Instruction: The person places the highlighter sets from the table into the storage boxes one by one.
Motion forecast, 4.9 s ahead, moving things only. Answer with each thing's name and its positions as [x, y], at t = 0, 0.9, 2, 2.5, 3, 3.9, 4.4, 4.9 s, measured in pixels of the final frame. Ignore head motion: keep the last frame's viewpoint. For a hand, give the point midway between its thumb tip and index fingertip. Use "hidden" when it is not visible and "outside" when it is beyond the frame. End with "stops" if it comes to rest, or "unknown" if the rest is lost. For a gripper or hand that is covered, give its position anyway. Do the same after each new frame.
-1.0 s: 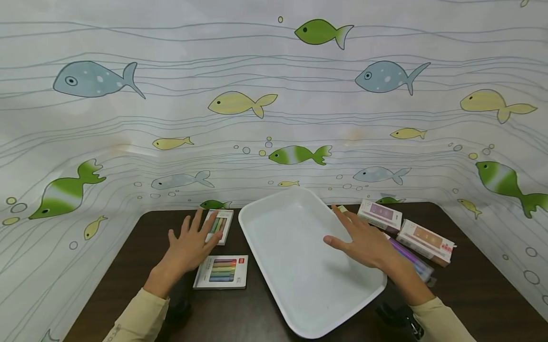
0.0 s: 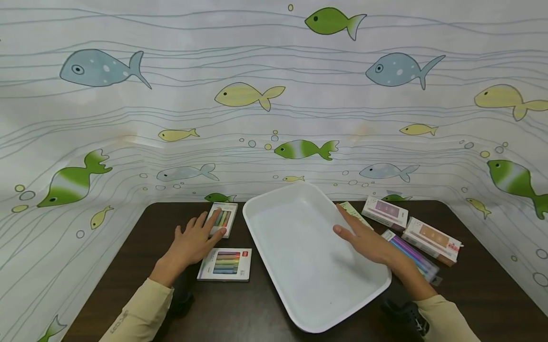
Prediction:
left hand: [216, 221] [221, 227] [223, 226] [210, 223] [209, 227] [206, 216] [205, 215] [202, 211]
right hand: [334, 217] [346, 221] [348, 229] stops

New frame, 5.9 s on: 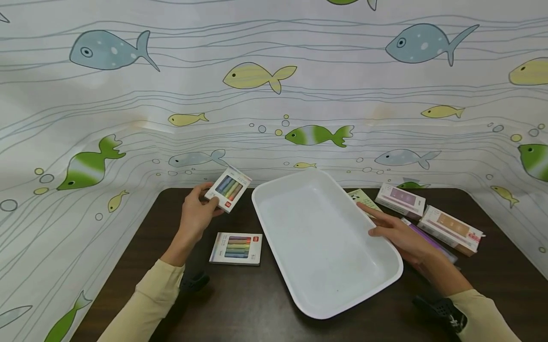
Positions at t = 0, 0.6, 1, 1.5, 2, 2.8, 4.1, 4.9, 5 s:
white box of multicolored highlighters: [229, 189] [238, 190] [247, 191] [253, 193] [267, 199] [288, 216] [318, 248] [327, 261] [327, 261]
left hand: [209, 190] [219, 191] [228, 193] [234, 194] [246, 200] [268, 216] [299, 245] [308, 257] [306, 256]

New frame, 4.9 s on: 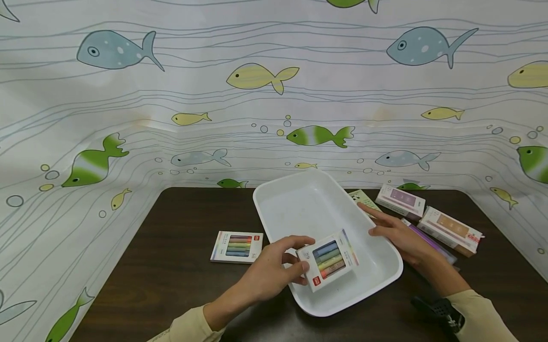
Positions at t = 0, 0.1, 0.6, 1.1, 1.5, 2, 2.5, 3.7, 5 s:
left hand: [309, 256] [307, 254] [302, 246] [312, 253] [310, 255] [298, 249] [272, 236] [246, 237] [226, 244]

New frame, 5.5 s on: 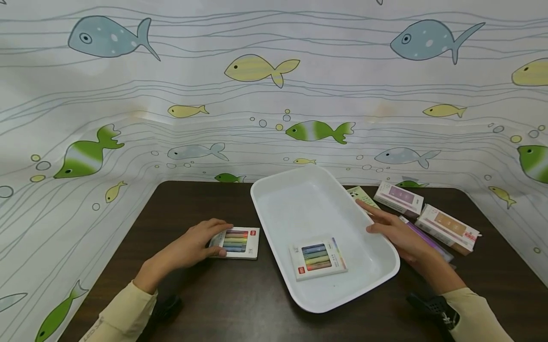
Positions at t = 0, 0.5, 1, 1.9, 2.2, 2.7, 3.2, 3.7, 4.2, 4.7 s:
white box of multicolored highlighters: [234, 242] [232, 246] [231, 248] [228, 240] [229, 238] [229, 236] [240, 238] [256, 231] [278, 230] [296, 224]
left hand: [224, 242] [225, 243] [223, 241] [217, 233] [217, 231] [216, 229] [227, 230] [244, 222] [266, 219] [286, 213]

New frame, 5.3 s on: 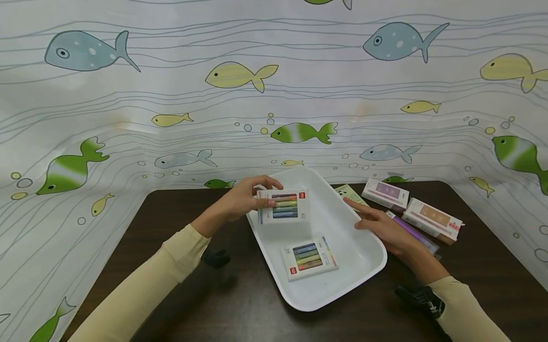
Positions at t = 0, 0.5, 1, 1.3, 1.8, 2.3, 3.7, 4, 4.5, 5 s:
left hand: [275, 198] [274, 190] [277, 191] [280, 193] [269, 195] [251, 194] [239, 192] stops

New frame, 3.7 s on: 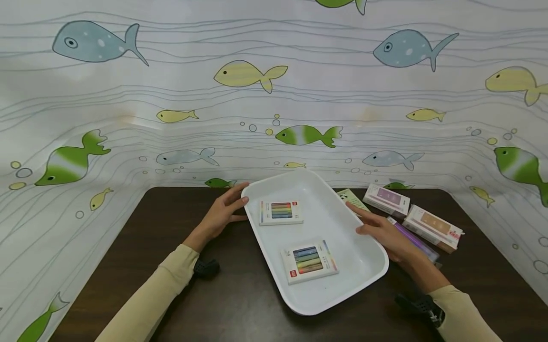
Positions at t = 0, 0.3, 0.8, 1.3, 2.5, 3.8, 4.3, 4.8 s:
right hand: [349, 217] [349, 217] [350, 218] [349, 217] [383, 199] [400, 196] stops

